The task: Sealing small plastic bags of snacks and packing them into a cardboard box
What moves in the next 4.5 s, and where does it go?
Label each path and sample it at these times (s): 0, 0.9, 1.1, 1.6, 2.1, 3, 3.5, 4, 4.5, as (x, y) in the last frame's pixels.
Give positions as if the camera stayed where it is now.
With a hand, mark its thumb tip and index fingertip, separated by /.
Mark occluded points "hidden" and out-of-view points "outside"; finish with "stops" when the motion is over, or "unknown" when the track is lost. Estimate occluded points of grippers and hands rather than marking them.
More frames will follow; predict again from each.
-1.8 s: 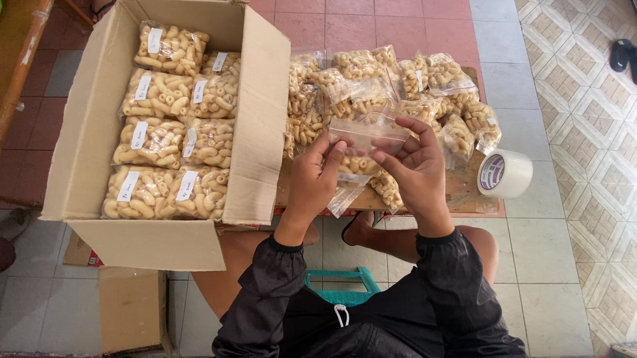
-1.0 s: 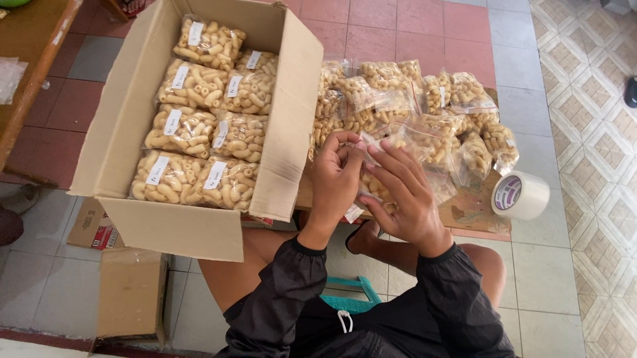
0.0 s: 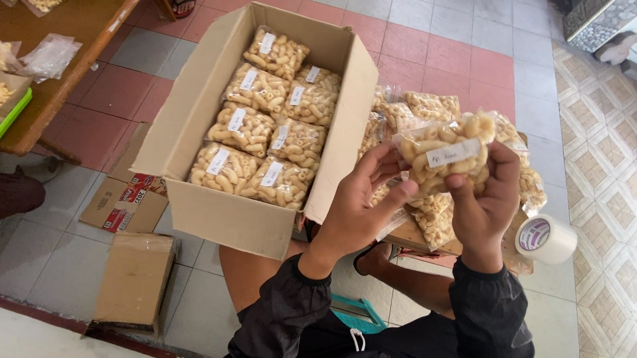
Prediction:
labelled clear bag of macaroni snacks: (446, 156) (313, 42) (308, 52) (302, 64) (297, 71) hidden hidden hidden hidden
left hand: (413, 191)/(406, 144) (279, 144)/(256, 114) (275, 143)/(252, 118) (272, 136)/(250, 116) (274, 134)/(254, 117) (294, 158)/(261, 123) (297, 162)/(262, 125) (300, 168)/(300, 132) (305, 171)/(301, 132)
right hand: (463, 177)/(494, 141) (330, 43)/(325, 24) (323, 46)/(316, 34) (321, 64)/(294, 39) (306, 74)/(293, 51) (251, 91)/(251, 44) stops

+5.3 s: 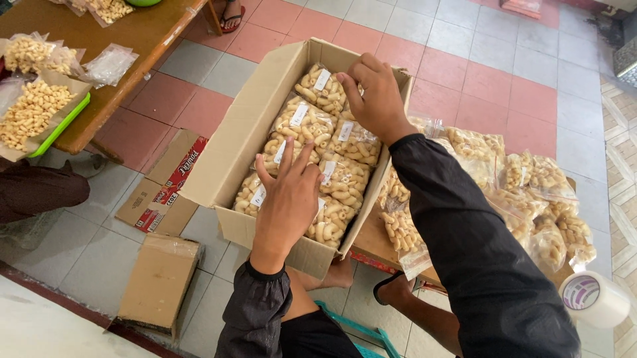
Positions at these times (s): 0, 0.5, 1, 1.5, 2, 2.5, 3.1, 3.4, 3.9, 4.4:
labelled clear bag of macaroni snacks: hidden hidden (424, 191) (424, 191) (424, 191) (394, 188) (439, 203) (493, 234) (525, 272) (529, 290)
left hand: (320, 178)/(318, 187) (316, 181)/(319, 173) (307, 189)/(326, 178) (306, 179)/(327, 168) (364, 222)/(379, 208) (365, 226)/(381, 199) (367, 226)/(384, 197) (402, 220)/(406, 198) (502, 244)/(496, 229) (496, 249)/(500, 249)
right hand: (340, 74)/(353, 88) (382, 167)/(374, 140) (449, 262)/(445, 240) (509, 292)/(505, 280) (482, 284)/(477, 275) (375, 191)/(387, 197) (435, 218)/(435, 220) (484, 259)/(483, 262) (497, 294)/(496, 294) (498, 268)/(509, 262)

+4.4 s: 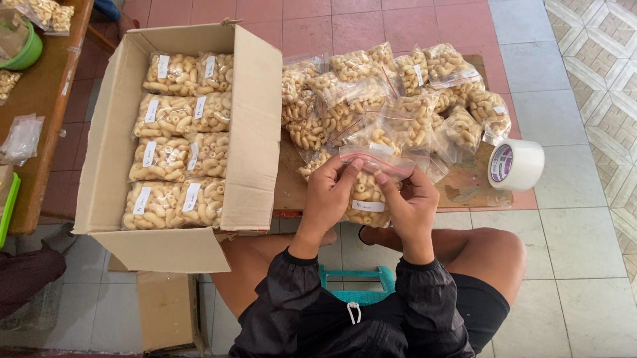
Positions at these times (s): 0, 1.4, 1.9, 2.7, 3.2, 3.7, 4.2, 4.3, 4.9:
labelled clear bag of macaroni snacks: (369, 191) (392, 183) (351, 145) (341, 140) (335, 136) stops
labelled clear bag of macaroni snacks: (298, 79) (298, 79) (298, 79) (292, 79) (332, 44) (322, 94) (301, 131) stops
labelled clear bag of macaroni snacks: hidden hidden hidden hidden (289, 76) (289, 76) (289, 76) (289, 76) (285, 47)
left hand: (358, 163)/(366, 161) (262, 160)/(246, 129) (245, 180)/(247, 141) (245, 177)/(247, 140) (249, 180)/(251, 141) (251, 180)/(248, 139) (250, 169)/(245, 131) stops
right hand: (379, 178)/(389, 168) (405, 177)/(411, 171) (347, 146)/(361, 134) (289, 90)/(283, 83) (346, 49)/(344, 46) (338, 80)/(336, 72) (305, 49)/(306, 35) (313, 57)/(307, 42) (294, 28)/(295, 31)

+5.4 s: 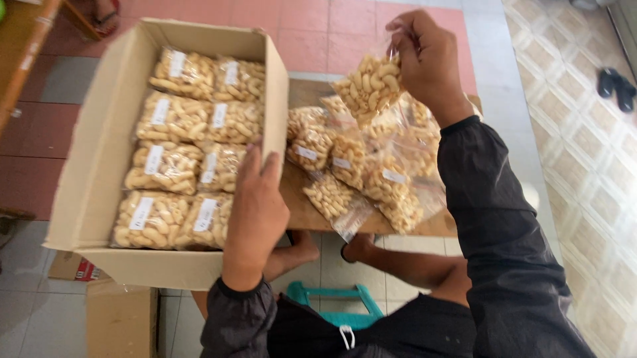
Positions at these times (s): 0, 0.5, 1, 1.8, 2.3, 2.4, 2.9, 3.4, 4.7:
labelled clear bag of macaroni snacks: (371, 86) (474, 123) (461, 166) (454, 178) (449, 184) stops
labelled clear bag of macaroni snacks: (388, 176) (388, 176) (386, 176) (392, 176) (342, 187) (335, 187) (329, 190) (347, 194) (402, 159)
labelled clear bag of macaroni snacks: (423, 152) (423, 152) (423, 152) (421, 150) (375, 171) (374, 171) (371, 173) (368, 161) (452, 187)
left hand: (270, 182)/(275, 154) (283, 179)/(280, 149) (386, 181)/(388, 169) (395, 165)/(389, 133) (343, 182)/(325, 164) (337, 183)/(320, 166) (327, 184)/(308, 166) (339, 189)/(332, 171) (398, 148)/(386, 124)
right hand: (402, 35)/(393, 31) (539, 100)/(539, 103) (460, 188)/(454, 184) (441, 123)/(448, 118) (370, 145)/(376, 134) (368, 140)/(376, 133) (368, 150)/(368, 145) (372, 129)/(375, 126) (481, 167)/(488, 168)

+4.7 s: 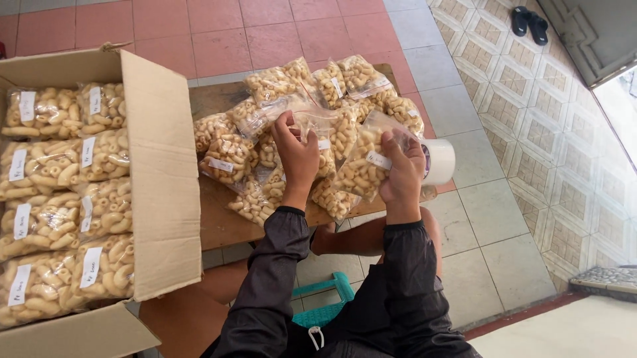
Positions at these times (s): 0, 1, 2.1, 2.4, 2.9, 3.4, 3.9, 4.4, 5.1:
labelled clear bag of macaroni snacks: (370, 161) (363, 206) (326, 197) (327, 199) (330, 194) (328, 197) (331, 193) (384, 185) (424, 204)
left hand: (312, 135)/(291, 113) (353, 183)/(357, 163) (326, 197)/(322, 197) (330, 199)/(325, 199) (331, 194)/(329, 195) (322, 203)/(320, 200) (303, 182)/(311, 180) (308, 126)/(307, 116) (299, 119)/(299, 112)
right hand: (386, 135)/(394, 134) (386, 184)/(379, 181) (322, 215)/(324, 209) (327, 211)/(327, 213) (332, 200)/(333, 206) (331, 205)/(334, 206) (358, 179)/(353, 186) (370, 193)/(382, 167) (406, 203)/(426, 184)

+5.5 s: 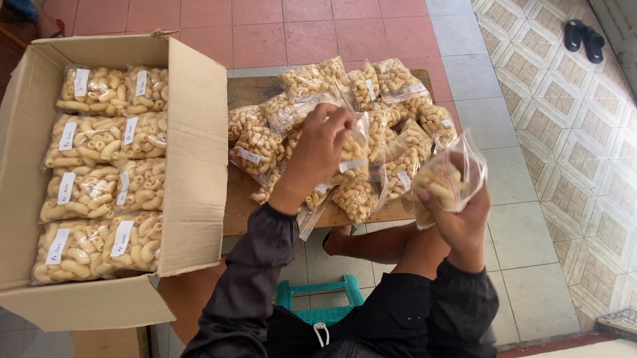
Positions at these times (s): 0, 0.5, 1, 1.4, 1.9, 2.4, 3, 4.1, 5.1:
labelled clear bag of macaroni snacks: (351, 151) (369, 188) (374, 190) (371, 188) (370, 190) (372, 188) (371, 191) (350, 187) (342, 161)
labelled clear bag of macaroni snacks: (444, 185) (414, 148) (418, 157) (418, 159) (420, 154) (420, 151) (417, 155) (445, 157) (476, 125)
left hand: (346, 130)/(350, 133) (372, 193)/(371, 192) (376, 197)/(376, 196) (375, 195)/(377, 196) (374, 197)/(371, 201) (372, 195)/(373, 196) (371, 191)/(369, 189) (343, 154)/(345, 156) (336, 135)/(335, 134)
right hand: (416, 187)/(449, 153) (410, 164)/(421, 126) (435, 162)/(413, 142) (431, 152)/(412, 152) (415, 147)/(393, 152) (413, 146)/(399, 150) (416, 149)/(421, 133) (459, 136)/(438, 132) (499, 112)/(489, 107)

